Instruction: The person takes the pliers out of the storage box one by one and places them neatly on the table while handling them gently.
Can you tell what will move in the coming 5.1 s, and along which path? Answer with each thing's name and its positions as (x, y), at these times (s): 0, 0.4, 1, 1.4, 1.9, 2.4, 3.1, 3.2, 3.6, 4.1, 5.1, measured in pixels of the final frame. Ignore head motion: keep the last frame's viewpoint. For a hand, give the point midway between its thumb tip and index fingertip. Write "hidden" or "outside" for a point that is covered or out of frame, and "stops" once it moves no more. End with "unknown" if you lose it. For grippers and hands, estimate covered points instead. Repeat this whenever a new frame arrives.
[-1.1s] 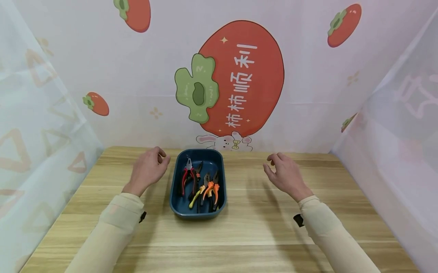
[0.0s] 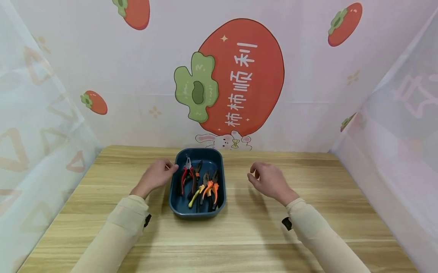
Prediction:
right hand: (247, 175) (235, 177) (212, 177) (208, 177) (204, 179) (198, 179) (190, 176) (189, 176) (185, 175) (182, 175) (179, 179)

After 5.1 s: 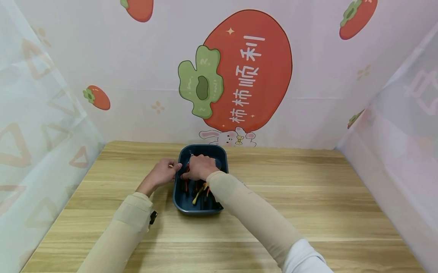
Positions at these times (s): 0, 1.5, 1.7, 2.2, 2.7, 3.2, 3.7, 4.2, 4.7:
red and black combination pliers: (190, 170) (190, 170) (191, 170) (191, 170) (191, 166) (191, 164) (196, 162) (205, 159) (219, 158)
right hand: (183, 176) (181, 176) (182, 175) (182, 174) (185, 173) (186, 171) (191, 170) (200, 165) (213, 163)

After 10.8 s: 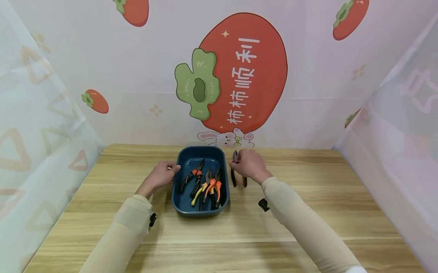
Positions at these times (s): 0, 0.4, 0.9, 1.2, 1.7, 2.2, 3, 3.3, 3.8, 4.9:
right hand: (232, 167) (224, 166) (214, 164) (209, 163) (203, 167) (198, 169) (193, 169) (191, 170) (190, 171) (186, 174)

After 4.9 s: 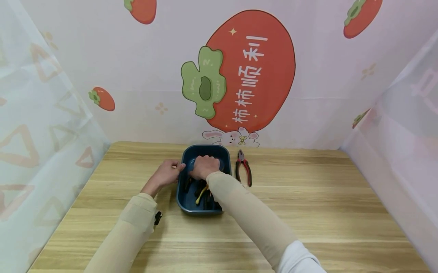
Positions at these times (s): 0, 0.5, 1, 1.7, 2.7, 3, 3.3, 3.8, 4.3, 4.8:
black and orange needle-nose pliers: (198, 174) (197, 174) (197, 174) (197, 174) (197, 171) (197, 169) (197, 167) (197, 163) (198, 161) (207, 161)
right hand: (191, 173) (190, 172) (189, 174) (188, 173) (189, 172) (189, 171) (191, 168) (192, 166) (193, 163) (201, 160)

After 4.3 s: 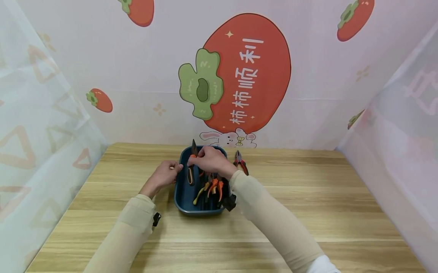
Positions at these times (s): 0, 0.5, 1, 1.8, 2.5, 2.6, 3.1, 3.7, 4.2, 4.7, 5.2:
black and orange needle-nose pliers: (196, 162) (204, 162) (221, 162) (246, 163) (256, 167) stops
right hand: (191, 164) (198, 161) (216, 161) (241, 163) (251, 167) stops

